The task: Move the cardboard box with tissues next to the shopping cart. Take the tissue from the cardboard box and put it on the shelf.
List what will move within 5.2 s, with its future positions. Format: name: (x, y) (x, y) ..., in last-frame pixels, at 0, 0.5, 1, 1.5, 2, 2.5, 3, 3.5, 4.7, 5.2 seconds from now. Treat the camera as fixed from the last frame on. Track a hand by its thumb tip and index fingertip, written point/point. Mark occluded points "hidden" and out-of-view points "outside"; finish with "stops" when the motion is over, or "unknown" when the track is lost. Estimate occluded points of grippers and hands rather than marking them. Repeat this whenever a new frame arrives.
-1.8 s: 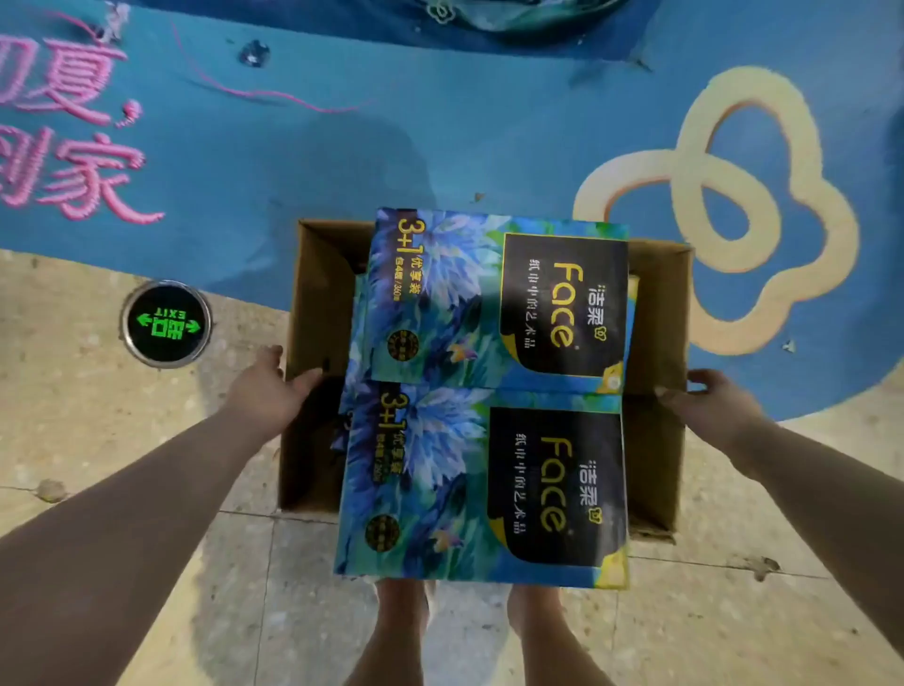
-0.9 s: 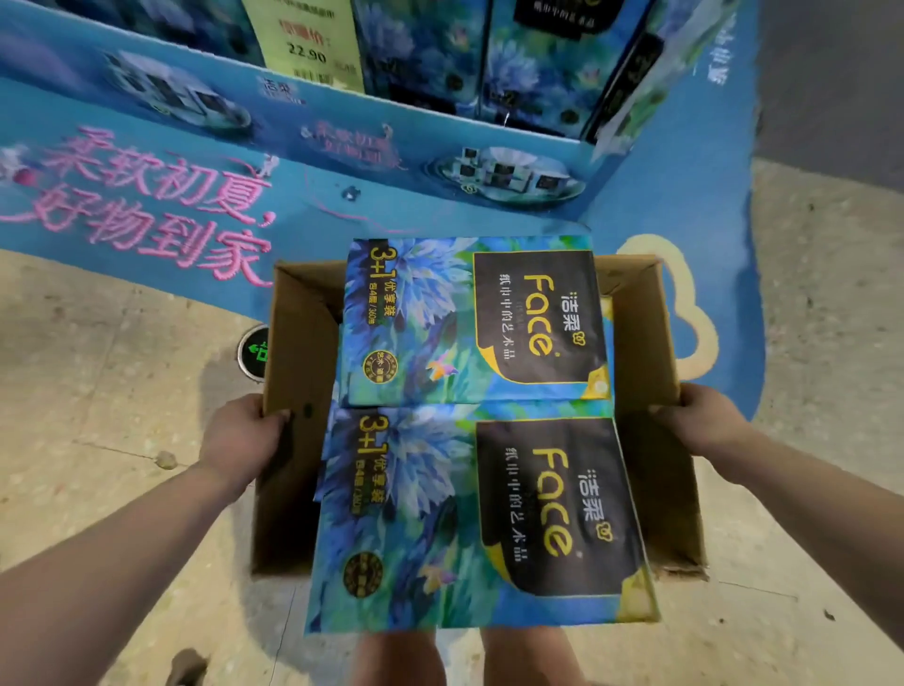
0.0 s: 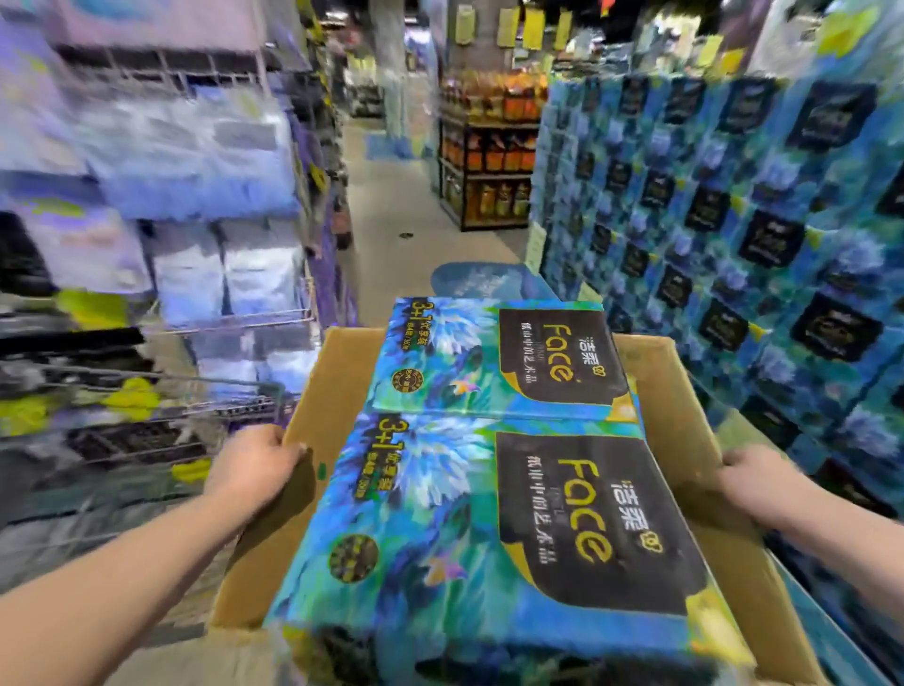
open cardboard box: (506, 495) outside outside outside outside (36, 423) (73, 463) (16, 429) stops
blue floral Face tissue pack: (500, 359) outside outside outside (75, 349) (131, 421) (138, 462) (115, 441) outside outside
blue floral Face tissue pack: (506, 535) outside outside outside outside (34, 446) (52, 488) (7, 435) (7, 435) hidden
left hand: (302, 444)/(296, 456) outside outside outside outside outside outside (31, 441)/(28, 440) outside outside
right hand: (702, 482)/(717, 501) (244, 411)/(235, 417) (78, 359)/(78, 360) (141, 327)/(138, 328) (182, 382)/(172, 383) (198, 434)/(212, 440) (211, 454)/(223, 456) (153, 419)/(179, 420) outside outside

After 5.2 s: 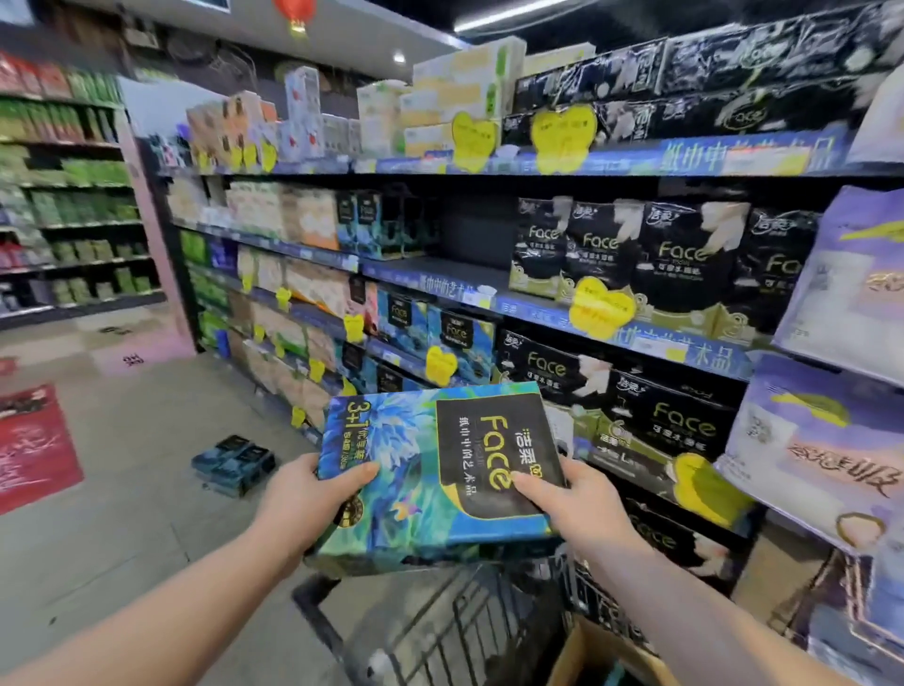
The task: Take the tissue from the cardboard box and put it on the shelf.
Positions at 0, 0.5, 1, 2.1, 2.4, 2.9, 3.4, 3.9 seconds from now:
blue floral Face tissue pack: (438, 474) (93, 464) (115, 378) (358, 257) (400, 240) (439, 237) (444, 257) (446, 261)
left hand: (380, 465)/(361, 473) (16, 467)/outside (55, 369)/(44, 378) (340, 242)/(337, 254) (383, 225)/(378, 239) (423, 222)/(412, 235) (433, 235)/(420, 246) (446, 235)/(456, 239)
right hand: (506, 473)/(515, 472) (178, 446)/(190, 452) (165, 362)/(186, 369) (377, 255)/(387, 263) (418, 233)/(428, 241) (458, 231)/(466, 239) (466, 236)/(484, 247) (462, 239)/(484, 252)

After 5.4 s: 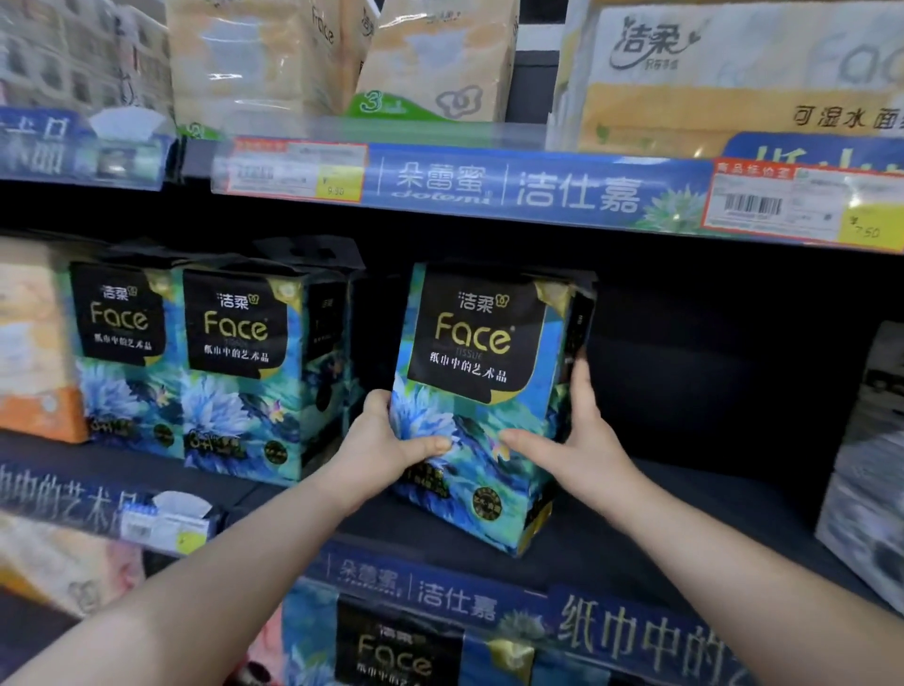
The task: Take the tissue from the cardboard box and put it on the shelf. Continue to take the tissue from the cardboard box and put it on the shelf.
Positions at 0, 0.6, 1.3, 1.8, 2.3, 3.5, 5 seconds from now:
blue floral Face tissue pack: (483, 400) (472, 378) (438, 355) (425, 350) (421, 346) hidden hidden
left hand: (447, 442)/(408, 405) (448, 435)/(412, 382) (414, 452)/(378, 404) (419, 452)/(387, 406) (421, 450)/(397, 410) unknown
right hand: (488, 433)/(576, 344) (480, 440)/(513, 380) (457, 400)/(490, 358) (444, 391)/(472, 371) (451, 402)/(477, 372) unknown

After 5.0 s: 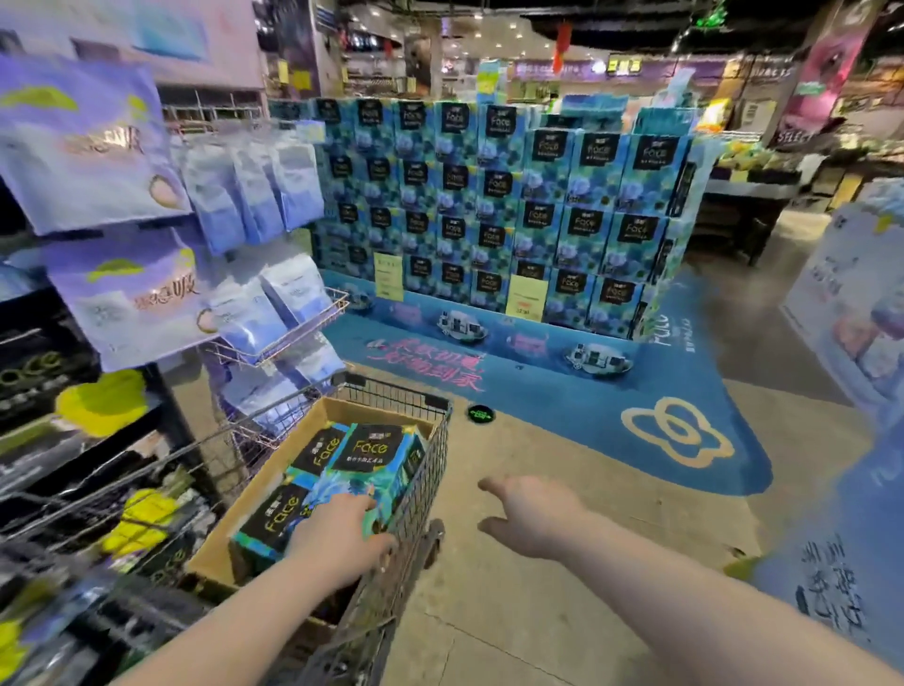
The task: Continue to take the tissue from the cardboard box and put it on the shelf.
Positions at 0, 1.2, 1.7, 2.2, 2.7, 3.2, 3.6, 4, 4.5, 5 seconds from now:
blue floral Face tissue pack: (360, 478) (363, 479) (367, 488) (333, 458) (281, 502) outside hidden hidden hidden hidden
left hand: (400, 530)/(376, 494) (329, 512)/(304, 524) (348, 492)/(328, 525) (320, 468)/(301, 493) (289, 544)/(279, 560) unknown
right hand: (480, 516)/(480, 478) (382, 424)/(380, 414) (376, 446)/(372, 437) (339, 419)/(327, 417) (268, 435)/(227, 439) outside unknown

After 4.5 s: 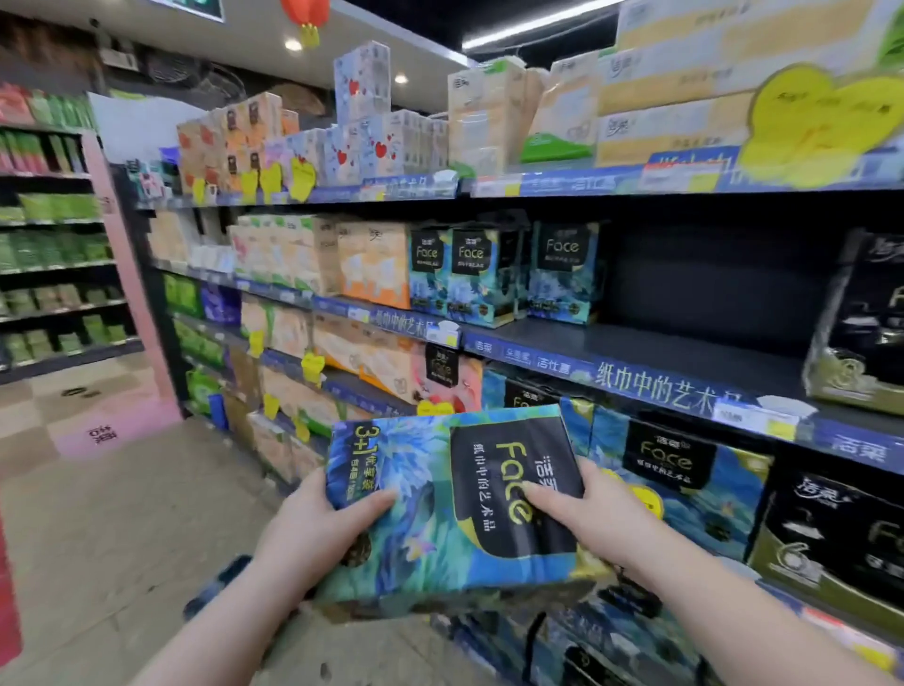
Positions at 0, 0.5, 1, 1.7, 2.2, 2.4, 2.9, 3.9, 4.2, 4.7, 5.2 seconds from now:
blue floral Face tissue pack: (455, 509) (550, 348) (606, 295) (600, 316) (601, 319) (600, 319) (599, 287) (563, 285) stops
left hand: (395, 494)/(367, 483) (504, 311)/(486, 313) (567, 271)/(550, 268) (570, 303)/(540, 253) (603, 298)/(617, 257) (605, 289)/(615, 257) (579, 248)/(574, 248) (539, 291)/(538, 246) (541, 289)/(543, 244) (543, 299)/(545, 258) (542, 303)/(545, 266)
right hand: (518, 484)/(538, 469) (586, 324)/(609, 325) (639, 277)/(657, 270) (632, 321)/(660, 283) (619, 322)/(654, 294) (617, 316)/(659, 292) (590, 282)/(627, 285) (556, 300)/(585, 285) (559, 297)/(589, 285) (558, 298)/(591, 288) (565, 302)/(582, 302)

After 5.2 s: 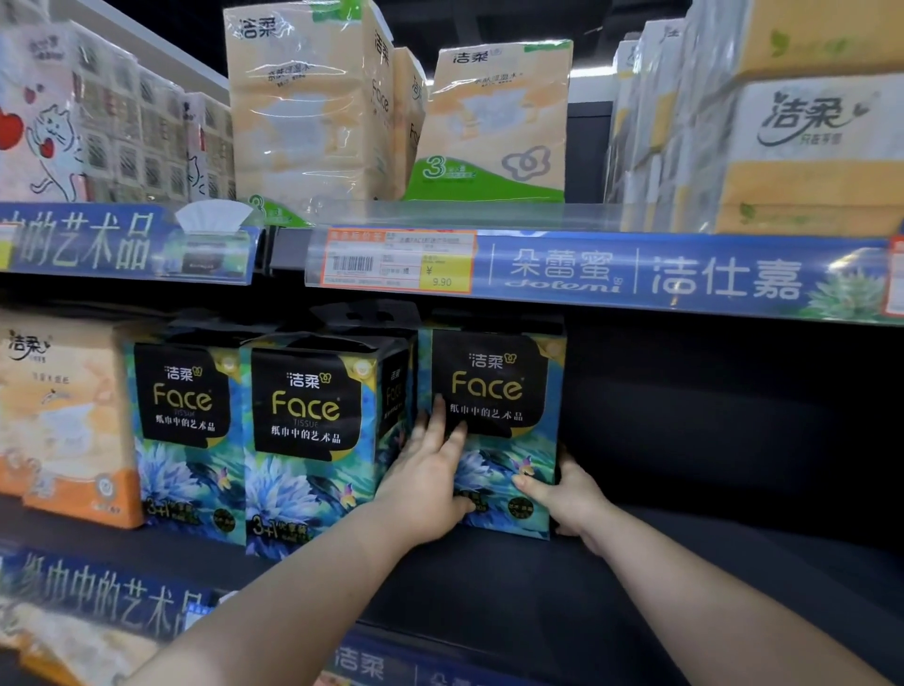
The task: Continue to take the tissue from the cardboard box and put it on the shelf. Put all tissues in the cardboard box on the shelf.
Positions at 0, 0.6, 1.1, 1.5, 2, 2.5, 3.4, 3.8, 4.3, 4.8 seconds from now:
left hand: (473, 496)/(465, 410) (631, 612)/(621, 544) outside unknown
right hand: (509, 478)/(529, 466) (669, 632)/(687, 556) unknown

